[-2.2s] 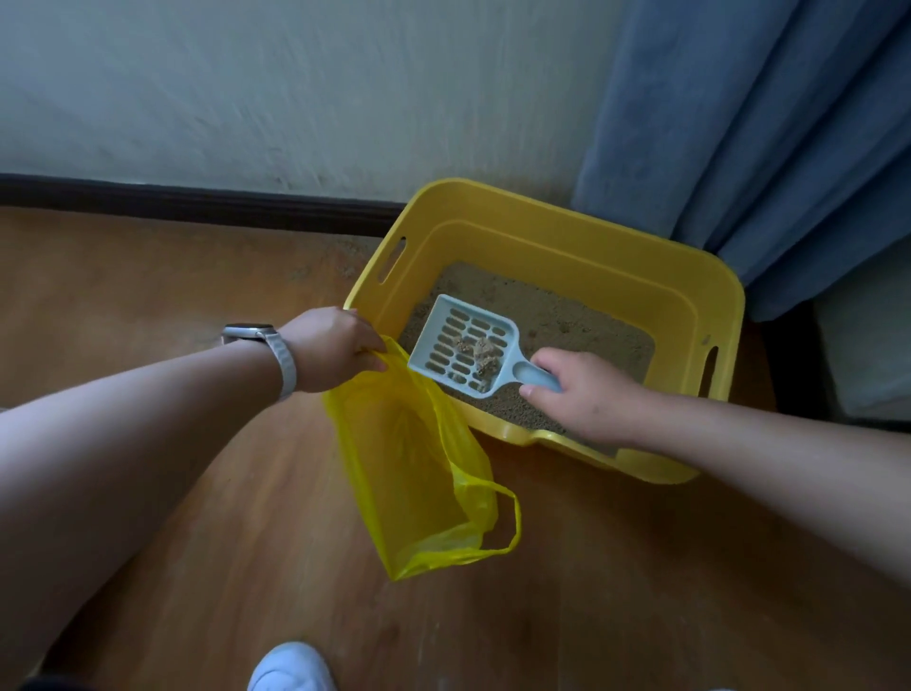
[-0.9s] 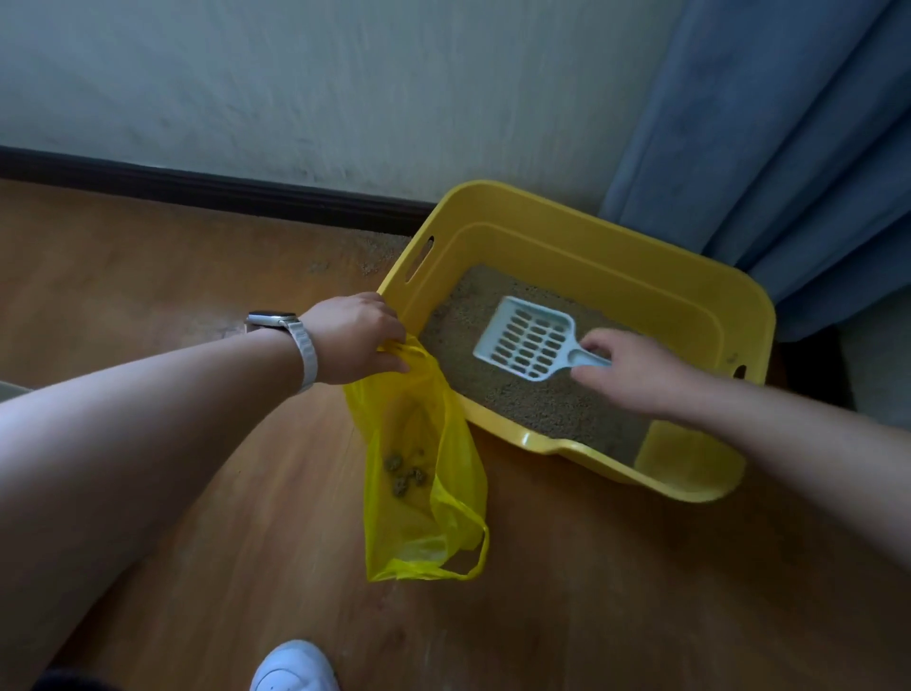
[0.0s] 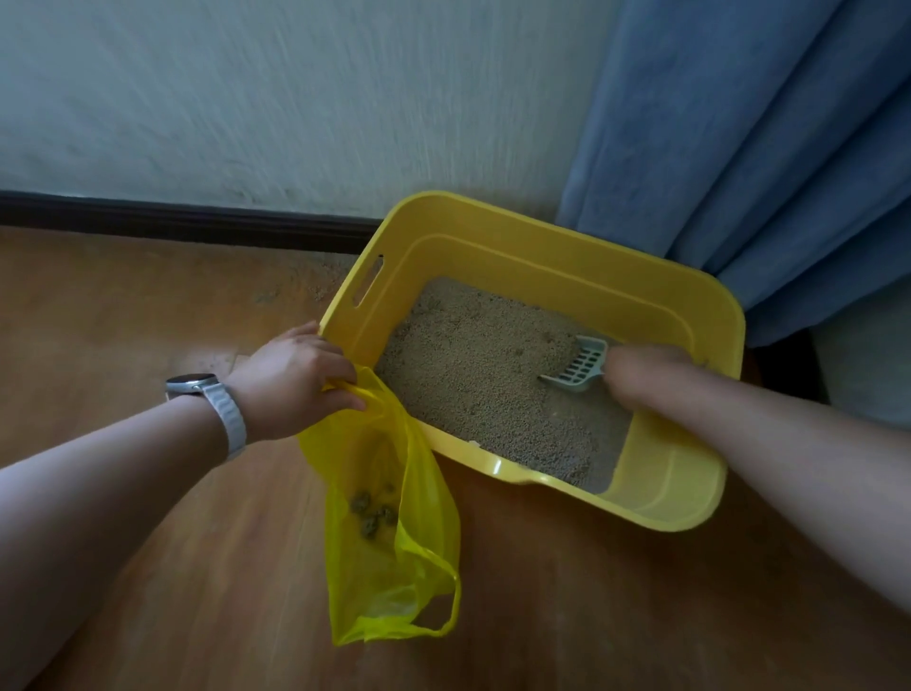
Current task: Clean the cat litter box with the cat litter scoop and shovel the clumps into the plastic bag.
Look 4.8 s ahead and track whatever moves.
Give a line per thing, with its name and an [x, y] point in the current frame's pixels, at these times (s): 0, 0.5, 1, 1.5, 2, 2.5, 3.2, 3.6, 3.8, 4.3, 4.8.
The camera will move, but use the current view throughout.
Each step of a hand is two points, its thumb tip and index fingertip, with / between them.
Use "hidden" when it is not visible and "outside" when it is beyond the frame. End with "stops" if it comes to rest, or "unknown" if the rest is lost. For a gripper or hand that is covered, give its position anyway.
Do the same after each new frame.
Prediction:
light blue litter scoop: [584, 363] [538, 329] [500, 308] [463, 297] [438, 304] [417, 298] [498, 298] [504, 315] [494, 330] [387, 471] [393, 445]
yellow plastic bag: [387, 510] [389, 505] [386, 490] [382, 490] [389, 492] [388, 504] [384, 518] [387, 525] [384, 517] [376, 533] [373, 496]
left hand: [368, 399]/[351, 389] [368, 403]/[356, 395] [360, 405]/[343, 389] [355, 397]/[331, 401] [362, 405]/[333, 407] [364, 405]/[344, 396] [351, 409]/[345, 402] [379, 380]/[354, 389] [374, 364]/[347, 375] [314, 405]/[329, 389] [317, 408]/[338, 363]
right hand: [626, 384]/[624, 383] [563, 336]/[567, 338] [525, 311]/[527, 314] [487, 297]/[490, 301] [453, 313]/[454, 312] [449, 318]/[443, 315] [536, 325]/[531, 332] [545, 337]/[542, 343] [541, 353]/[537, 348] [444, 467]/[447, 454] [450, 446]/[436, 432]

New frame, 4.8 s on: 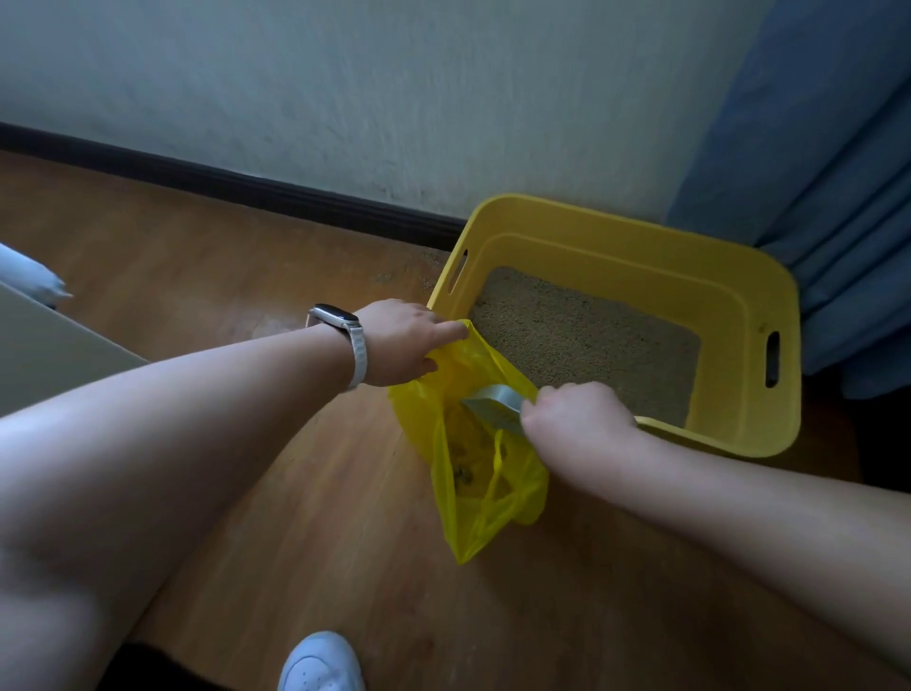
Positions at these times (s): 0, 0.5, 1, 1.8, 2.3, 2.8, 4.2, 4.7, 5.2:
light blue litter scoop: [497, 406] [498, 412] [619, 371] [536, 345] [520, 344] [498, 353] [649, 315] [611, 325] [510, 389]
left hand: [438, 363]/[459, 331] [453, 350]/[446, 349] [454, 352]/[446, 351] [450, 355]/[447, 357] [452, 355]/[448, 360] [451, 357]/[446, 357] [455, 355]/[455, 351] [455, 355]/[447, 351] [450, 356]/[442, 357]
right hand: [550, 415]/[535, 404] [549, 422]/[537, 413] [646, 374]/[651, 377] [544, 348]/[552, 352] [530, 349]/[534, 352] [527, 367]/[533, 369] [681, 340]/[681, 348] [644, 356]/[646, 366] [562, 410]/[550, 392]

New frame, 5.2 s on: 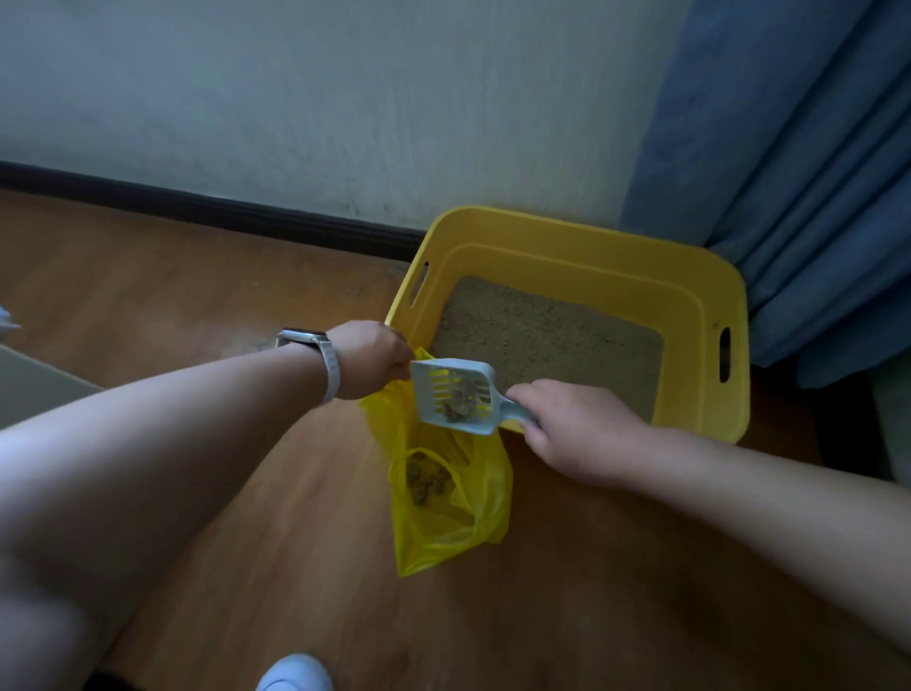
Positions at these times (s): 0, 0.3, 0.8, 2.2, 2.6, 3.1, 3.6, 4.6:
light blue litter scoop: [467, 398] [441, 392] [501, 336] [493, 325] [593, 358] [531, 327] [504, 299] [464, 316]
yellow plastic bag: [444, 467] [444, 466] [442, 460] [447, 458] [445, 459] [446, 451] stops
right hand: [518, 415]/[507, 398] [525, 425]/[503, 399] [541, 362]/[539, 348] [542, 353]/[542, 347] [615, 357]/[630, 367] [554, 328]/[558, 336] [527, 285]/[523, 287] [467, 296]/[459, 303]

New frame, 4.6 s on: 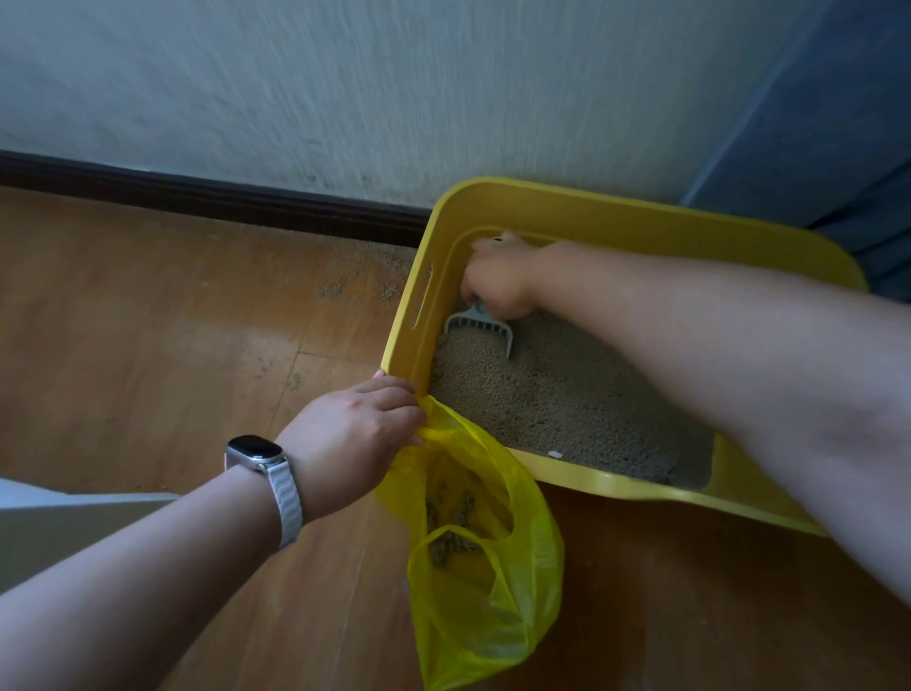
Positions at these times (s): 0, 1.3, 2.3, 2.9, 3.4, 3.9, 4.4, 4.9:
light blue litter scoop: [480, 328] [491, 375] [571, 352] [655, 436] [614, 442] [679, 530] stops
yellow plastic bag: [478, 541] [480, 547] [486, 553] [480, 551] [475, 547] [471, 548] [468, 556] [466, 568]
left hand: [419, 429]/[419, 428] [425, 430]/[413, 430] [437, 437]/[420, 434] [409, 444]/[416, 436] [417, 434]/[410, 428] [415, 431]/[430, 368] [393, 401]/[365, 421] [413, 409]/[378, 436]
right hand: [483, 301]/[471, 308] [512, 338]/[494, 340] [604, 357]/[583, 340] [658, 427]/[658, 421] [580, 453]/[601, 437] [521, 538]/[514, 492] [516, 538]/[507, 532] [522, 589]/[526, 594]

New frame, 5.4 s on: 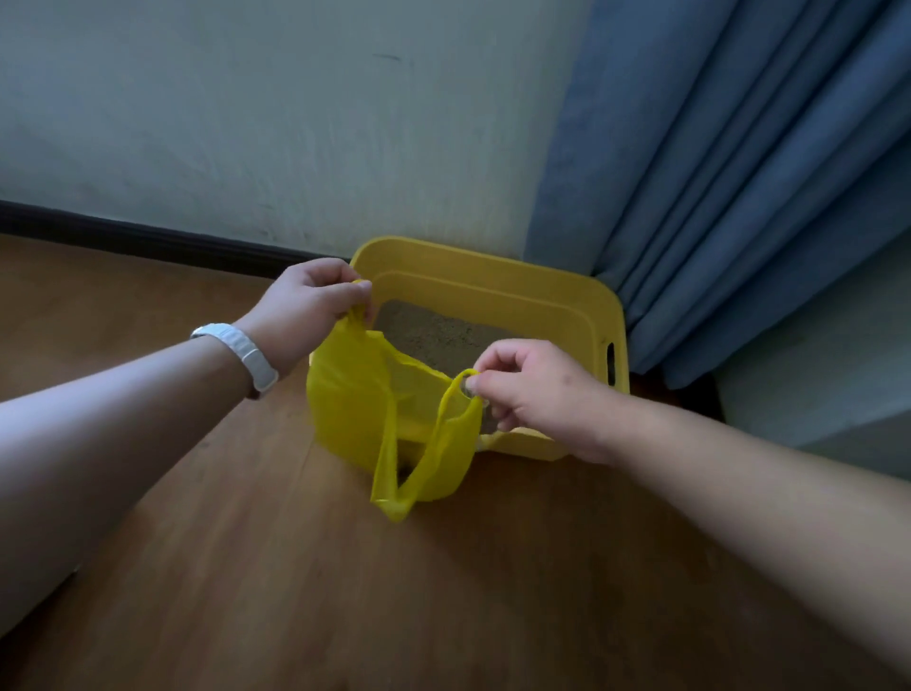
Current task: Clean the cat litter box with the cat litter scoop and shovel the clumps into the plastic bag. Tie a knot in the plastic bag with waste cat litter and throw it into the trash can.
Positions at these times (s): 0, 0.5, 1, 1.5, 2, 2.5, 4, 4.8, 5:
yellow plastic bag: [394, 413] [445, 455] [388, 465] [397, 445] [441, 425] [467, 451] [465, 442] [498, 452] [473, 442]
left hand: [377, 285]/[370, 307] [485, 358]/[489, 417] [421, 410]/[386, 407] [266, 444]/[246, 444] [472, 350]/[471, 350] [481, 335]/[508, 381] [514, 348]/[518, 392] [513, 354]/[529, 354] [496, 341]/[495, 366]
right hand: [465, 384]/[473, 392] [491, 356]/[490, 367] [497, 356]/[494, 365] [525, 333]/[522, 341] [515, 344]/[512, 344] [502, 340]/[503, 341] [507, 336]/[500, 332] [513, 395]/[494, 394] [505, 383]/[495, 381]

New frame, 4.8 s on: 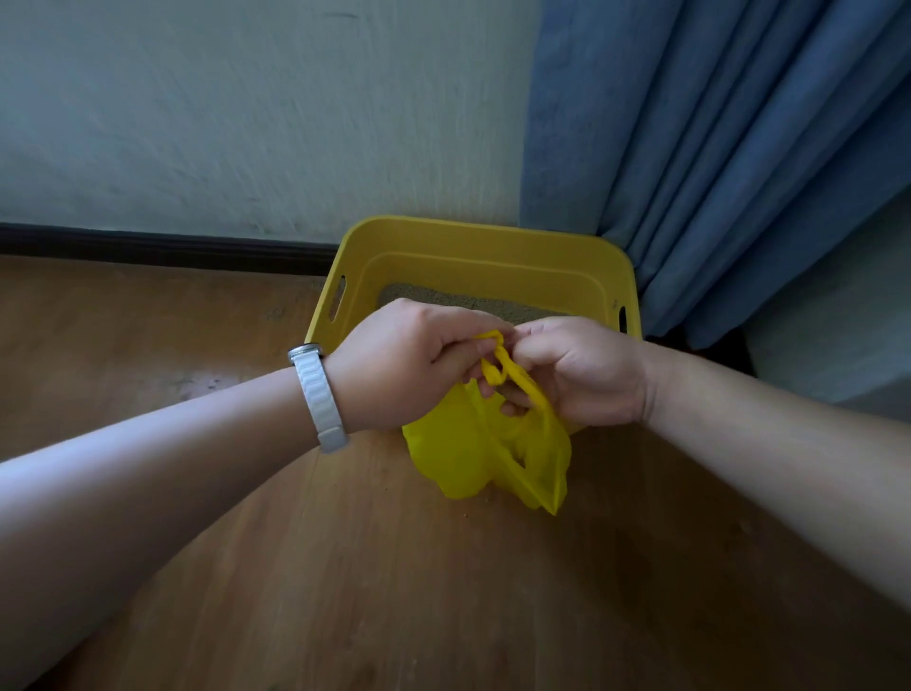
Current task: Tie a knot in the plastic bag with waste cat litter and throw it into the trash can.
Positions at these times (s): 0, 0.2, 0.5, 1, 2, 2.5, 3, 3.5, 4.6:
yellow plastic bag: [487, 439] [460, 430] [457, 431] [479, 389] [474, 394] [474, 392] [478, 359] [531, 225] hidden
left hand: [494, 332]/[514, 331] [477, 319]/[480, 347] [480, 327]/[477, 367] [438, 280]/[459, 303] [410, 269]/[424, 292] [497, 286]/[495, 299] [490, 223]/[492, 234] outside unknown
right hand: [503, 376]/[478, 378] [488, 365]/[479, 363] [468, 337]/[492, 374] [513, 278]/[506, 333] [536, 269]/[543, 301] [490, 272]/[493, 289] [478, 407]/[478, 327] [500, 317]/[505, 245] unknown

